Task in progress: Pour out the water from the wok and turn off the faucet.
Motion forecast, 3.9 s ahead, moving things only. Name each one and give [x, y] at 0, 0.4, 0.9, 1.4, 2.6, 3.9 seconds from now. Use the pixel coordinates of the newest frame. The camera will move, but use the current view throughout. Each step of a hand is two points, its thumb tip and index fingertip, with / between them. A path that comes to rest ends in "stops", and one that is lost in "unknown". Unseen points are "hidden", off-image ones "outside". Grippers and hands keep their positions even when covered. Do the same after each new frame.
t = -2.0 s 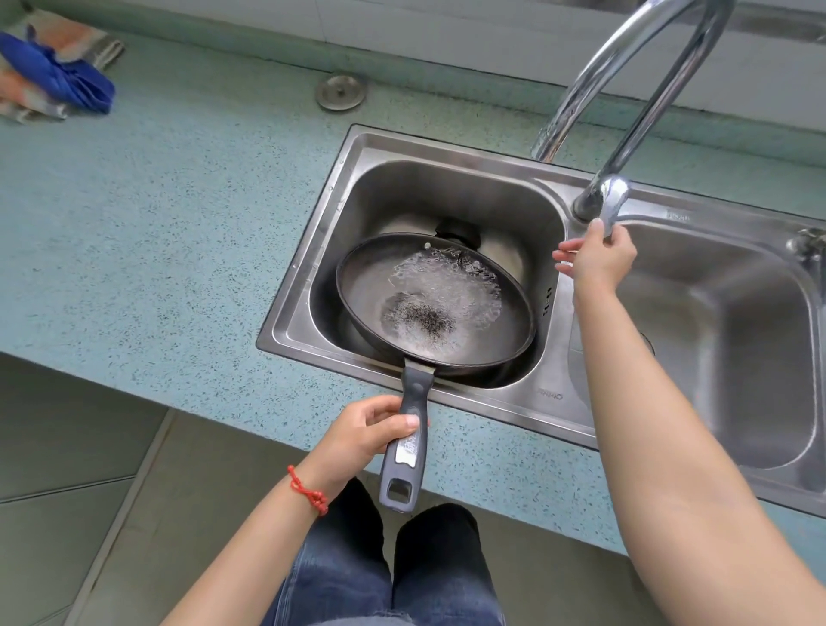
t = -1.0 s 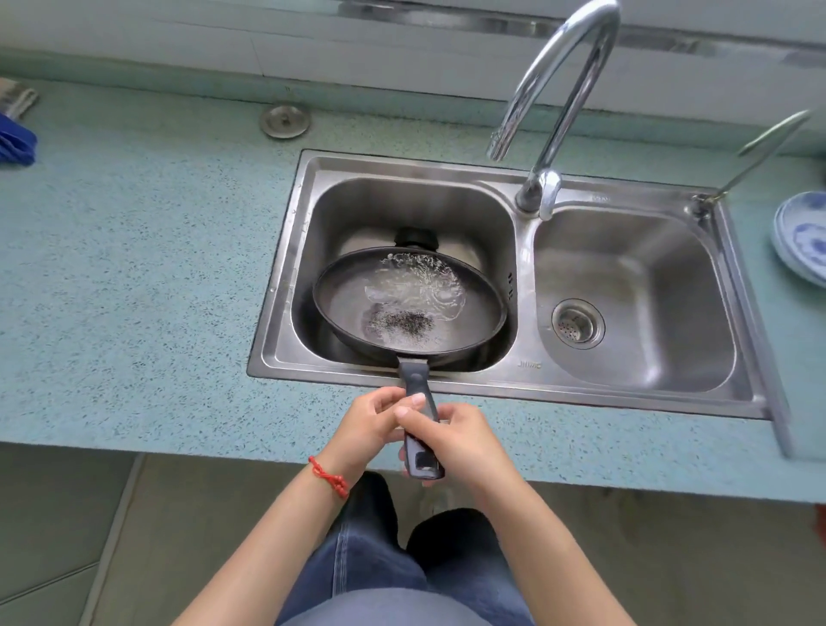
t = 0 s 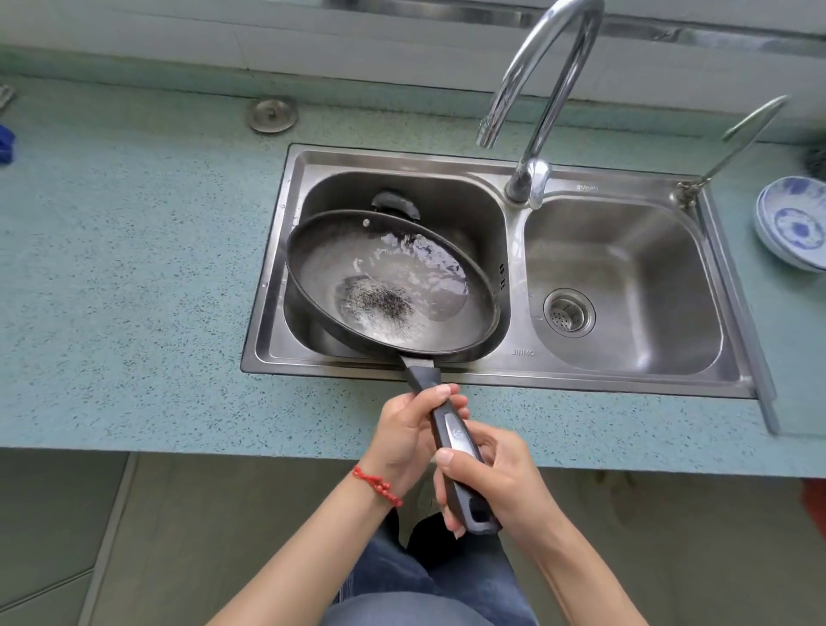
dark metal wok with black handle: [391, 284] [371, 254] [370, 246] [365, 213] [401, 232] [375, 248]
left hand: [461, 394]/[462, 394] [455, 397]/[453, 407] [445, 394]/[437, 403] [448, 392]/[451, 379] [437, 393]/[425, 401] [421, 388]/[408, 395]
right hand: [433, 452]/[436, 453] [436, 472]/[434, 457] [432, 477]/[431, 468] [439, 478]/[440, 460] [425, 484]/[415, 489] [413, 486]/[405, 496]

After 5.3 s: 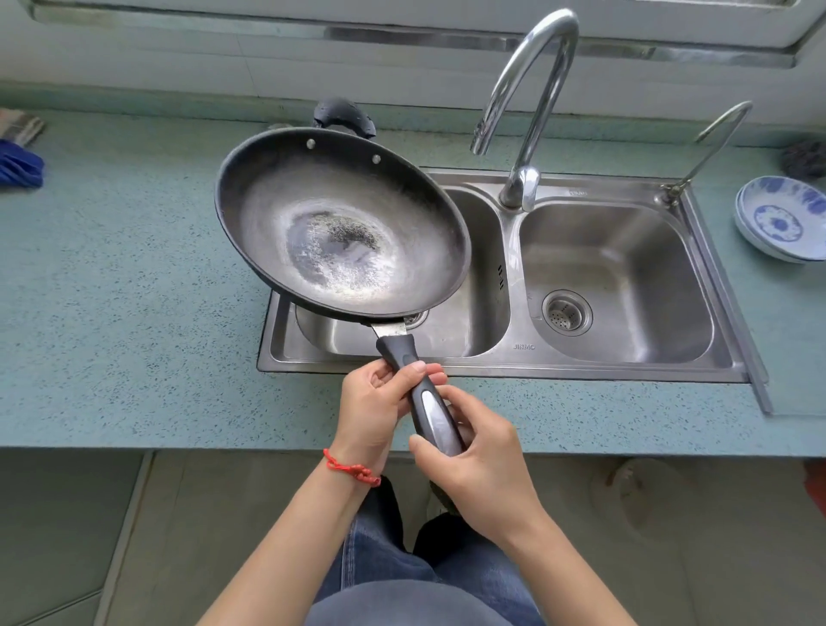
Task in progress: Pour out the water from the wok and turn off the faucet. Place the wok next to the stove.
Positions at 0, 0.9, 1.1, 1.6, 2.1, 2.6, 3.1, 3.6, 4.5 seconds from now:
dark metal wok with black handle: [342, 225] [309, 224] [308, 251] [230, 394] outside hidden hidden hidden hidden
left hand: [423, 363]/[433, 367] [386, 375]/[404, 373] [404, 392]/[420, 391] [404, 486]/[423, 476] outside outside unknown
right hand: [408, 440]/[414, 404] [362, 459]/[375, 456] [393, 484]/[403, 478] [443, 603]/[455, 599] outside unknown

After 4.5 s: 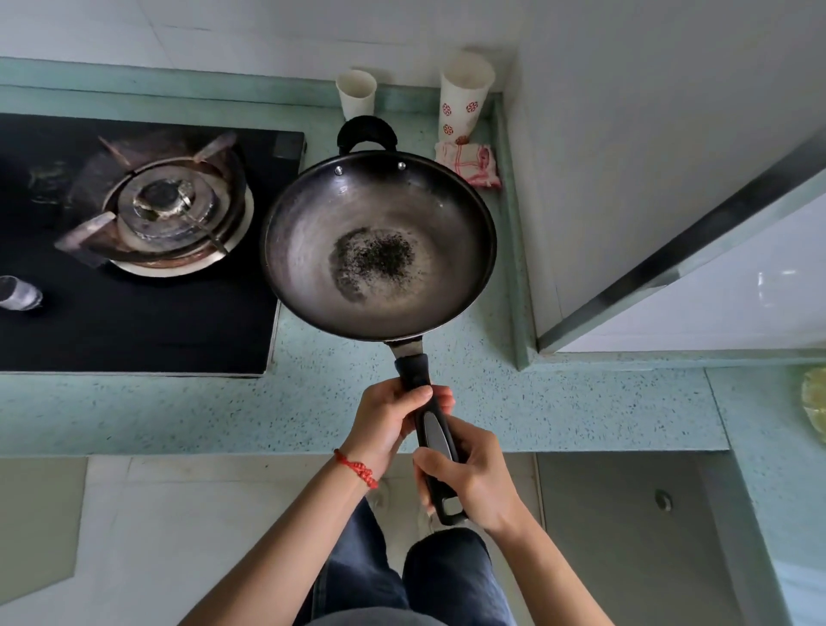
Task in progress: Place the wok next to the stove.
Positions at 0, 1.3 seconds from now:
dark metal wok with black handle: [378, 247] [386, 223]
left hand: [431, 391]/[446, 391] [491, 332]/[486, 353]
right hand: [418, 449]/[429, 456] [506, 374]/[502, 370]

